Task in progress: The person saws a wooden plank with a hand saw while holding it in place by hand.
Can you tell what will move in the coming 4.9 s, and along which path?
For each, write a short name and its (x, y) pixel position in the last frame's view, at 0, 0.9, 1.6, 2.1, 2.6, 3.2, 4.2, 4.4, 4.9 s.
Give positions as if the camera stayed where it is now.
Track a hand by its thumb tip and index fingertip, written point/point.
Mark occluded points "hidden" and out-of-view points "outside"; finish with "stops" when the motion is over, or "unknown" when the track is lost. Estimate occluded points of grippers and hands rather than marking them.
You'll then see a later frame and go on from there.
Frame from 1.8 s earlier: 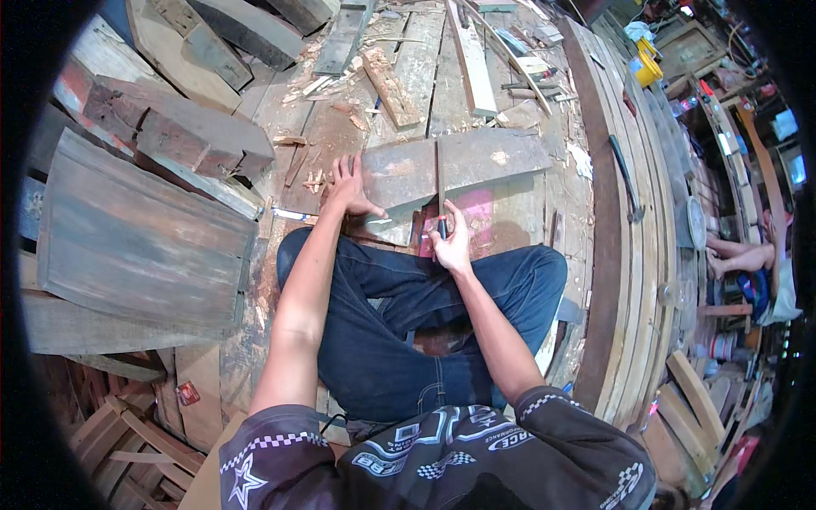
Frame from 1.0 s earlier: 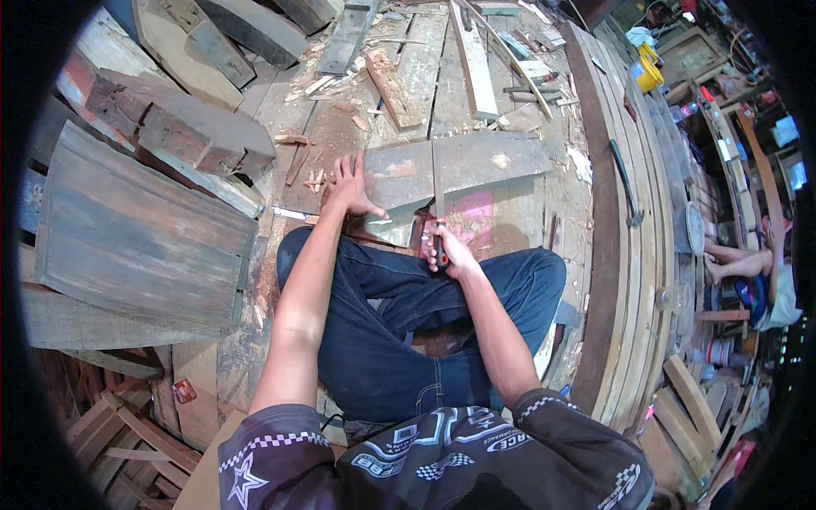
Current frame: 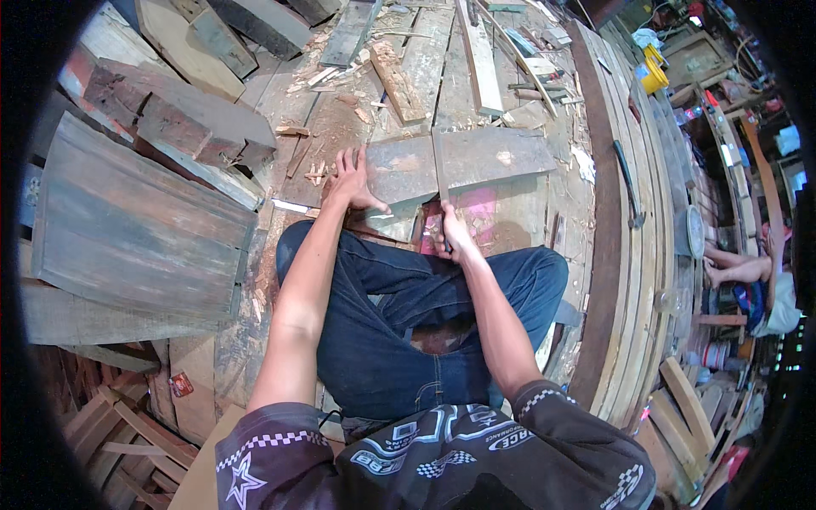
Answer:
right hand: (446, 200)/(437, 225) (447, 211)/(439, 235) (451, 196)/(445, 221) (445, 195)/(438, 222) (450, 210)/(443, 235) (450, 212)/(443, 235) (459, 222)/(471, 226) (446, 199)/(455, 211) (443, 200)/(452, 215)

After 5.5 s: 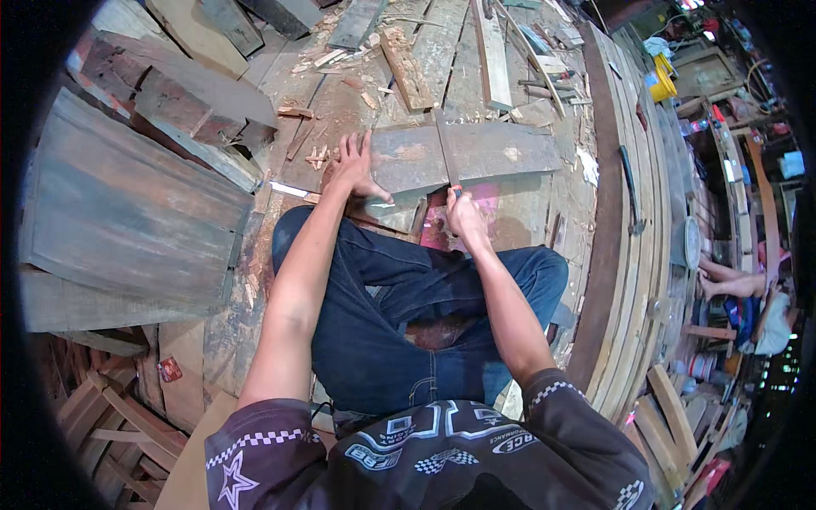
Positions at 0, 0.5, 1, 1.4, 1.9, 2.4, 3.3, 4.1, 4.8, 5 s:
flat metal file with black and orange handle: (451, 168) (447, 184) (441, 179) stops
right hand: (452, 190)/(463, 203) (448, 209)/(455, 222) (442, 205)/(445, 212) (438, 201)/(438, 212) (435, 204)/(436, 220) (434, 206)/(434, 214) (434, 204)/(436, 210) (434, 208)/(438, 212) (433, 210)/(442, 211) (436, 208)/(444, 204)

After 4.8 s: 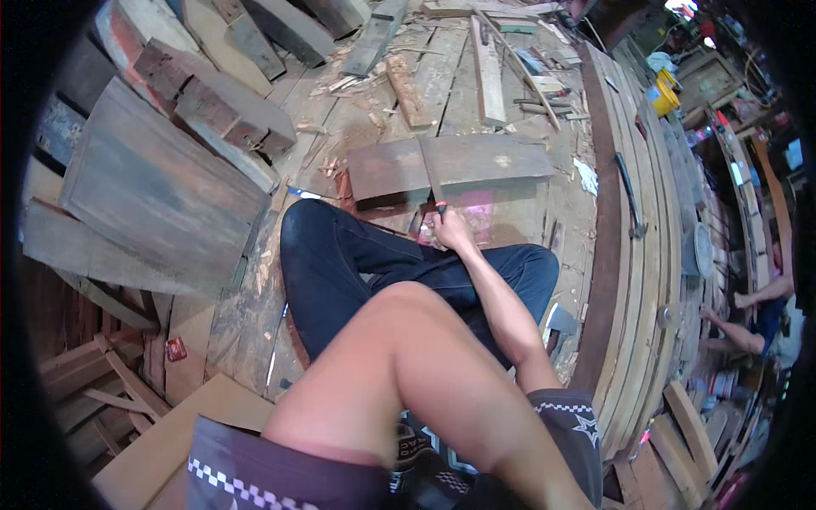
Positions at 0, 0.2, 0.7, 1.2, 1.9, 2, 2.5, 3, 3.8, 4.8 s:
flat metal file with black and orange handle: (435, 186) (439, 187) (438, 193) (451, 196) (449, 181) (448, 180) (449, 178) (445, 176) (406, 181) (415, 169)
left hand: outside outside (362, 138)/(360, 130) (371, 147)/(365, 139) (383, 147)/(378, 142) (382, 151)/(377, 144) (387, 152)/(382, 145) (380, 150)/(374, 146) (422, 181)/(408, 203) (390, 166)/(381, 166)
right hand: (433, 213)/(444, 216) (437, 212)/(446, 210) (440, 221)/(448, 217) (451, 226)/(462, 219) (447, 208)/(460, 209) (446, 207)/(459, 208) (445, 203)/(457, 205) (441, 199)/(454, 202) (415, 209)/(415, 211) (421, 196)/(429, 192)

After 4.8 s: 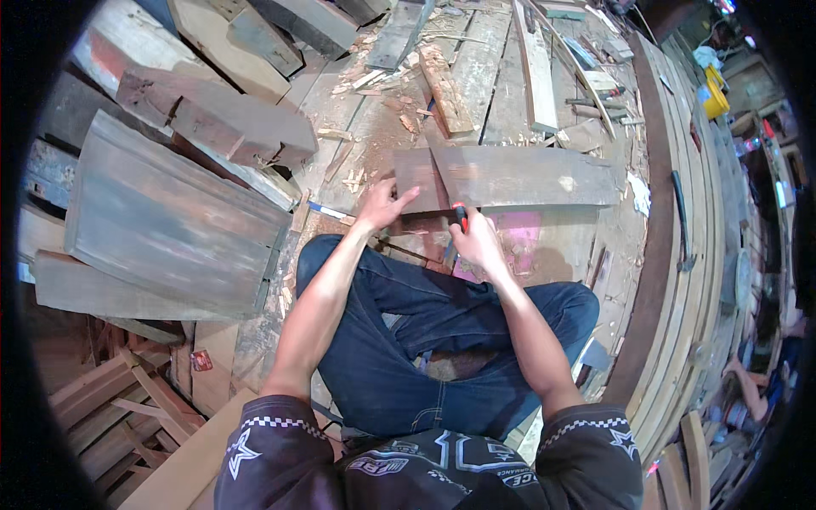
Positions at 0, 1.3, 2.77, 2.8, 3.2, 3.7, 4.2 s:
flat metal file with black and orange handle: (449, 191) (429, 174) (442, 157) (444, 159) (432, 162) (457, 210) (442, 207)
left hand: (420, 189)/(410, 183) (394, 149)/(394, 172) (409, 152)/(406, 173) (409, 152)/(406, 173) (405, 151)/(401, 173) (429, 169)/(417, 177) (436, 178)/(428, 176)
right hand: (455, 225)/(464, 218) (435, 214)/(441, 183) (446, 185)/(451, 170) (447, 187)/(452, 172) (437, 192)/(441, 169) (480, 234)/(466, 217) (452, 264)/(460, 237)

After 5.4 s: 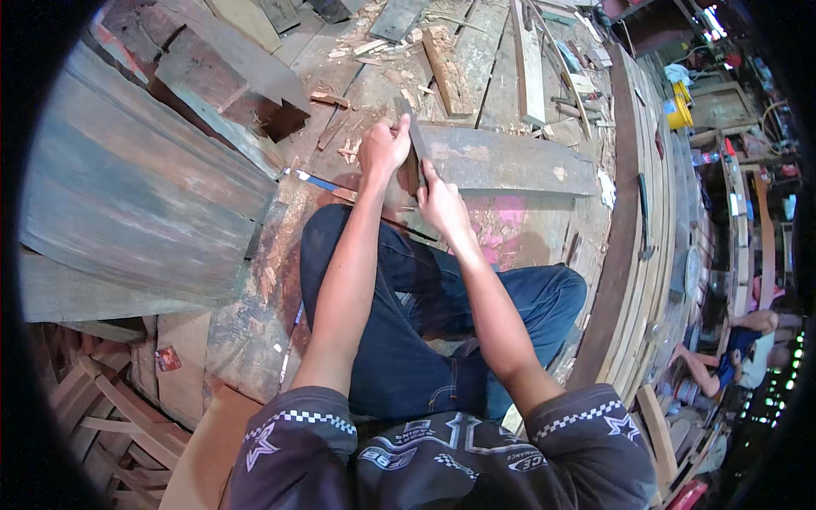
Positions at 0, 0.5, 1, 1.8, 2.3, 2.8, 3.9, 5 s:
flat metal file with black and orange handle: (421, 149) (426, 151) (427, 164) (430, 197) (431, 195) (426, 202) (430, 193) (424, 176)
right hand: (424, 188)/(429, 160) (430, 189)/(435, 161) (431, 208)/(438, 174) (436, 246)/(439, 209) (441, 242)/(443, 206) (444, 252)/(442, 217) (441, 228)/(453, 225) (431, 210)/(444, 213)

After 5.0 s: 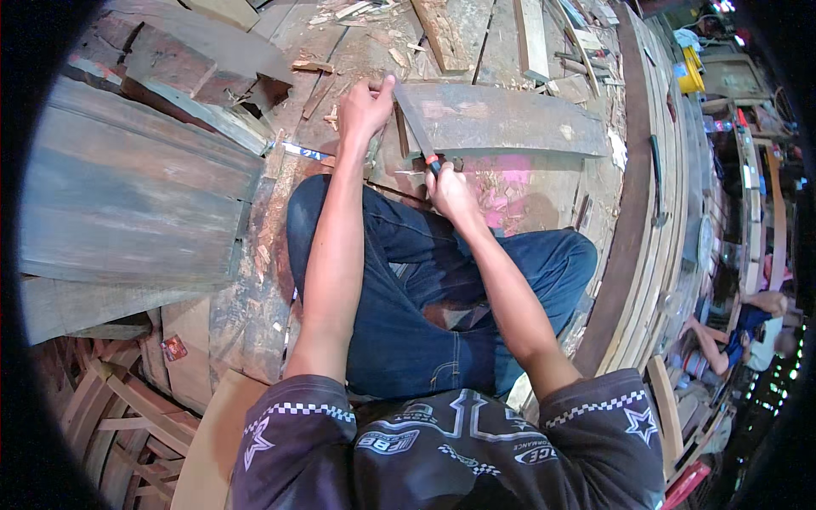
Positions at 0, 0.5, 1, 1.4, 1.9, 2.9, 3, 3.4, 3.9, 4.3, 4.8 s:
flat metal file with black and orange handle: (421, 136) (429, 132) (419, 129) (437, 156) (433, 154) (419, 138) (424, 153) (421, 136) (424, 134) (435, 154) (438, 152)
left hand: (392, 78)/(379, 91) (398, 82)/(384, 94) (395, 83)/(379, 95) (395, 82)/(380, 95) (394, 82)/(379, 94) (398, 84)/(383, 96) (398, 84)/(382, 96) (397, 82)/(382, 94) (399, 87)/(384, 98) (401, 92)/(383, 101) (397, 97)/(376, 106)
right hand: (430, 173)/(445, 175) (436, 168)/(448, 174) (426, 169)/(441, 173) (456, 202)/(461, 201) (446, 192)/(461, 192) (431, 173)/(447, 175) (437, 190)/(452, 192) (433, 168)/(449, 170) (436, 171)/(451, 176) (444, 189)/(459, 189) (451, 190)/(466, 193)

